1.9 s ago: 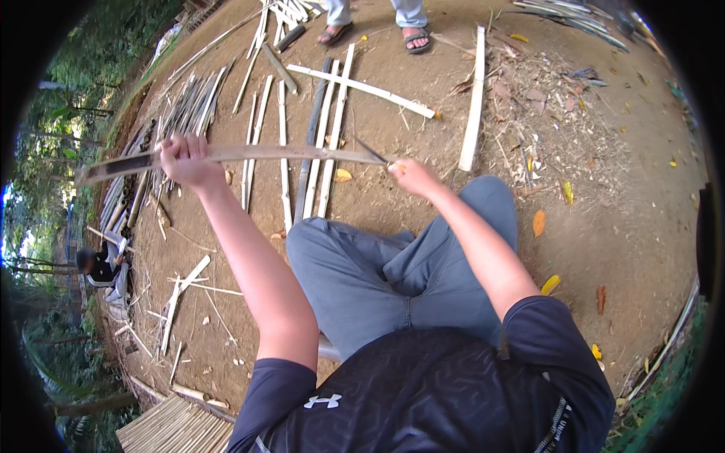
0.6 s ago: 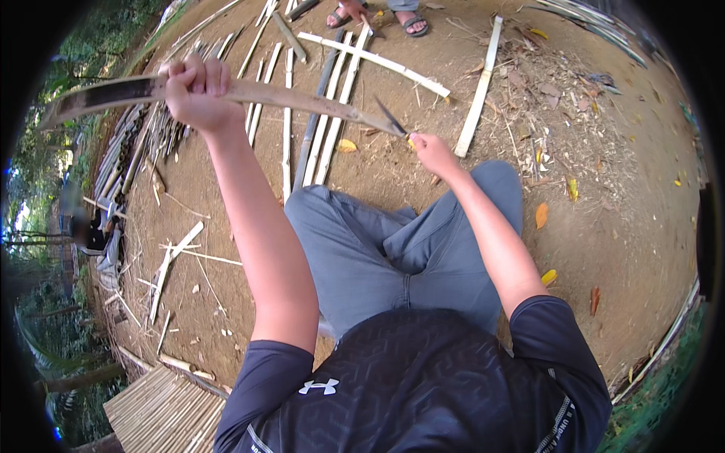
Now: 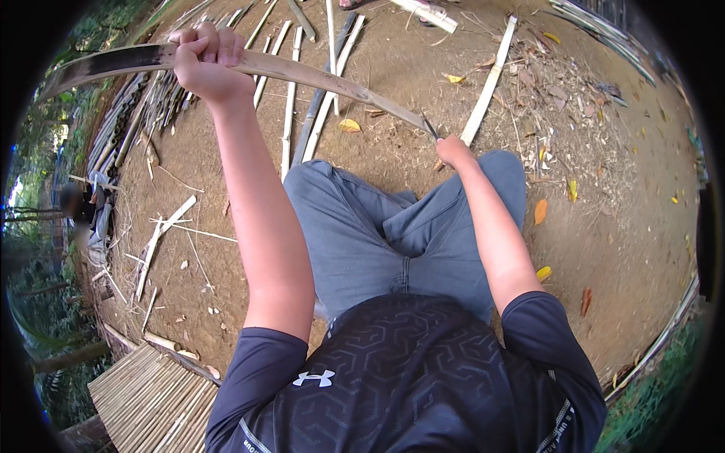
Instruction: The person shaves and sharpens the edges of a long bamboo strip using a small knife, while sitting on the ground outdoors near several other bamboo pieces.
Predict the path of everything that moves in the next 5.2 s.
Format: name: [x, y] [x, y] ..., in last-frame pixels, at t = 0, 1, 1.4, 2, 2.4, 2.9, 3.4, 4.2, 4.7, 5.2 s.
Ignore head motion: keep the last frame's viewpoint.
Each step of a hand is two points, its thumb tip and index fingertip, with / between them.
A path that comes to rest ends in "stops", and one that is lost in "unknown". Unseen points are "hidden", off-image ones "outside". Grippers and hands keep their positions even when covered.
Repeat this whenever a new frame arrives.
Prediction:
long bamboo strip with dark outer skin: [255, 63] [253, 65] [249, 70] [247, 65] [283, 34] outside [500, 18] [492, 50] [526, 60] [517, 44]
small knife with yellow handle: [437, 138] [435, 136] [438, 148] [428, 168] [431, 178] stops
pale flat bamboo slat: [332, 88] [332, 88] [332, 88] [332, 88] [332, 88] [332, 88] [332, 88] [332, 95] [327, 82] [297, 106]
left hand: [204, 41]/[194, 55] [204, 44]/[195, 59] [200, 46]/[193, 62] [202, 40]/[196, 58] outside/[227, 7] outside [316, 117]/[308, 111] [320, 155]/[311, 143] [309, 152]/[298, 141] [263, 178]/[257, 168]
right hand: [438, 141]/[444, 148] [438, 140]/[442, 142] [437, 156]/[447, 144] [426, 182]/[424, 164] [420, 148]/[428, 134] [388, 36]/[396, 24] [489, 19]/[489, 15] [514, 19]/[517, 18] [548, 40]/[552, 40] [524, 32]/[524, 36]

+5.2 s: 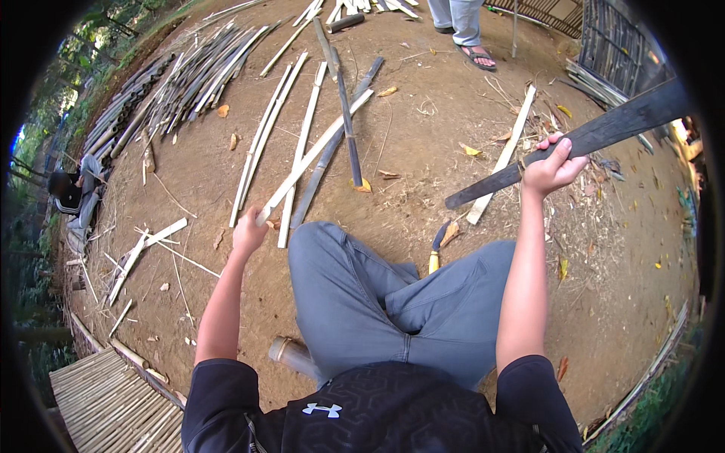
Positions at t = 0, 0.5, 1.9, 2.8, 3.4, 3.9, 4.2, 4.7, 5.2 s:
long bamboo strip with dark outer skin: [557, 149] [565, 161] [580, 183] [581, 213] [574, 214] [573, 215] [574, 214] [569, 199] [576, 190]
pale flat bamboo slat: [313, 154] [316, 141] [421, 123] [469, 124] stops
dark bamboo slat: [331, 147] [331, 147] [331, 147] [331, 147] [336, 138] [337, 136] [338, 129] [324, 127] [330, 140]
left hand: [265, 224]/[260, 211] [272, 227]/[266, 214] [363, 166]/[362, 149] [428, 134]/[425, 115] [308, 215]/[296, 202] [314, 210]/[302, 195] [308, 205]/[301, 192] [283, 192]/[277, 185] [274, 224]/[271, 215]
right hand: [568, 139]/[566, 142] [573, 154]/[570, 156] [586, 177]/[582, 177] [604, 217]/[603, 210] [604, 213]/[606, 210] [604, 213]/[608, 211] [604, 213]/[609, 211] [594, 193]/[596, 190] [587, 182]/[584, 185]

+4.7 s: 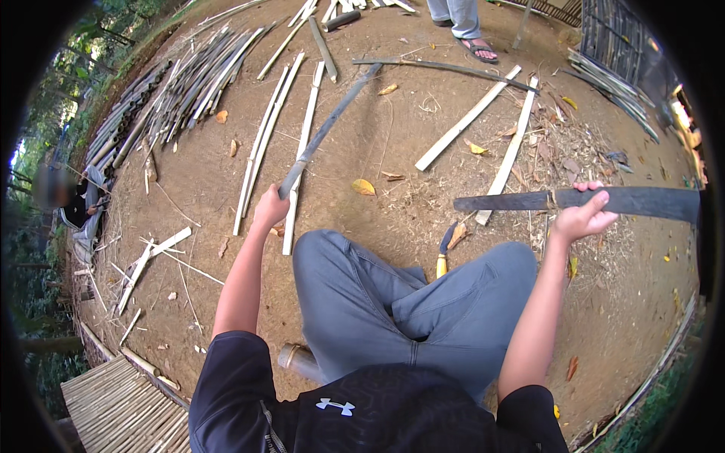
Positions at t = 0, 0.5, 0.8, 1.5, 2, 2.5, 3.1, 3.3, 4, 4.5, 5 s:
long bamboo strip with dark outer skin: [580, 199] [587, 191] [592, 195] [577, 192] [584, 197] [583, 201] [584, 202] [586, 216] [589, 235] [583, 224] [593, 218]
dark bamboo slat: [324, 129] [330, 142] [399, 105] [469, 100] stops
pale narrow bamboo slat: [301, 149] [301, 149] [301, 149] [301, 149] [300, 162] [302, 158] [297, 150] [290, 145] [412, 105] [506, 122] [506, 122]
pair of thin bamboo slats: [259, 140] [259, 140] [259, 140] [259, 140] [259, 140] [259, 140] [259, 140] [259, 140] [259, 140] [259, 140] [255, 155]
left hand: [285, 199]/[279, 191] [276, 233]/[274, 223] [333, 180]/[330, 167] [317, 190]/[308, 177] [298, 223]/[286, 217] [299, 222]/[290, 215] [283, 222]/[274, 220] [266, 230]/[258, 223] [352, 169]/[343, 156] [432, 124]/[421, 104] [250, 227]/[241, 225]
right hand: [606, 193]/[608, 190] [599, 183]/[596, 186] [601, 190]/[599, 190] [605, 183]/[604, 180] [614, 192]/[620, 188] [615, 196]/[616, 193] [606, 196]/[608, 194] [606, 213]/[607, 210] [610, 236]/[611, 233] [613, 227]/[615, 222] [626, 216]/[626, 214]

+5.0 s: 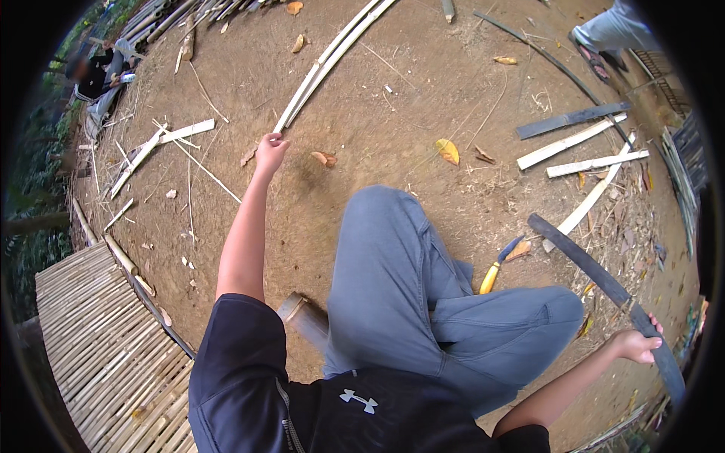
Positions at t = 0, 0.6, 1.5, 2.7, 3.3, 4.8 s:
long bamboo strip with dark outer skin: [637, 315] [640, 330] [640, 317] [637, 332] [635, 335] [438, 0]
pair of thin bamboo slats: [323, 60] [322, 64] [346, 43] [517, 81] [600, 134] [600, 134]
left hand: [288, 141]/[277, 134] [290, 119]/[276, 113] [319, 113]/[303, 116] [436, 145]/[410, 125] [604, 163]/[593, 129] unknown
right hand: [658, 335]/[658, 332] [658, 352]/[659, 341] [658, 335]/[659, 331] [646, 340]/[647, 336] [646, 346]/[647, 342] [531, 207]/[532, 203]

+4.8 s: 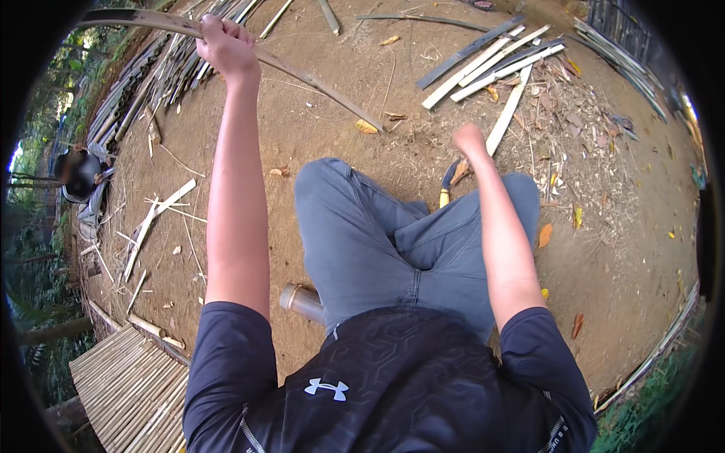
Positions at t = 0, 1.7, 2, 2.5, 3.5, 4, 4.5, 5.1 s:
long bamboo strip with dark outer skin: [252, 50] [187, 152] [179, 162] [192, 145] [208, 132] [213, 136] stops
small knife with yellow handle: [445, 189] [341, 146] [337, 151] [355, 143] [363, 142] [378, 146] [378, 147] [390, 149]
left hand: [205, 23]/[217, 40] [182, 135]/[196, 145] [182, 144]/[194, 155] [184, 127]/[195, 140] [167, 125]/[175, 133] [164, 132]/[173, 138] stops
right hand: [441, 132]/[443, 130] [343, 151]/[353, 157] [343, 155]/[353, 159] [359, 148]/[367, 150] [362, 149]/[367, 151] [371, 151]/[375, 152] [378, 155]/[383, 157] [389, 160]/[390, 161]

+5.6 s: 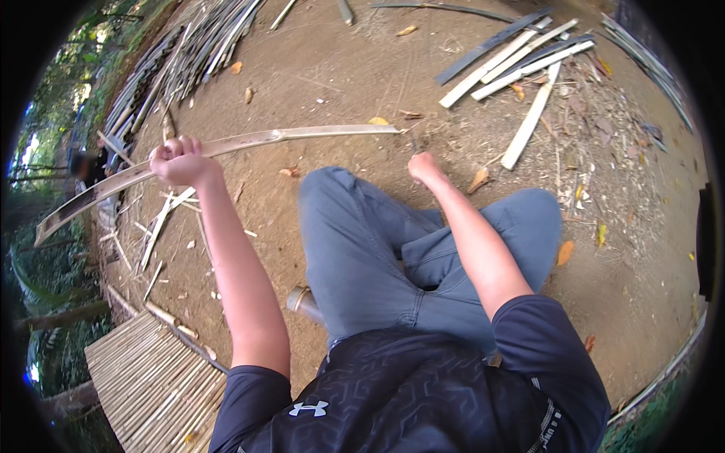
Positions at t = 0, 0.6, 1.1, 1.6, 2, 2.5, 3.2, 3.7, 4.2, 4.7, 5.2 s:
long bamboo strip with dark outer skin: [210, 148] [208, 124] [203, 130] [210, 127] [216, 117] [215, 116] [224, 109] [215, 112] [215, 111] [221, 102] [217, 105]
small knife with yellow handle: [416, 155] [441, 170] stops
pale flat bamboo slat: [492, 65] [492, 65] [492, 65] [516, 80] [575, 100] [597, 133] [649, 185] [633, 157] [628, 150] stops
pale narrow bamboo slat: [532, 68] [532, 68] [532, 68] [539, 75] [588, 111] [610, 140] [644, 188] [643, 164] [636, 165] stops
pair of thin bamboo slats: [529, 49] [529, 49] [529, 49] [534, 60] [576, 78] [594, 97] [647, 140] [629, 115] [624, 104] stops
left hand: [158, 148]/[168, 154] [156, 118]/[162, 124] [153, 125]/[160, 130] [152, 116]/[159, 123] [154, 110]/[162, 117] [153, 105]/[161, 114] [157, 98]/[164, 110] [150, 101]/[157, 109] [147, 101]/[155, 111] [155, 95]/[163, 106] [156, 88]/[165, 97]
right hand: [417, 162]/[419, 165] [485, 84]/[495, 93] [476, 70]/[518, 77] [513, 83]/[544, 92] [572, 113]/[574, 116] [596, 159]/[598, 155] [635, 183]/[637, 184] [633, 154]/[643, 169] [497, 127]/[502, 138] [520, 111]/[518, 118] [496, 118]/[501, 126]

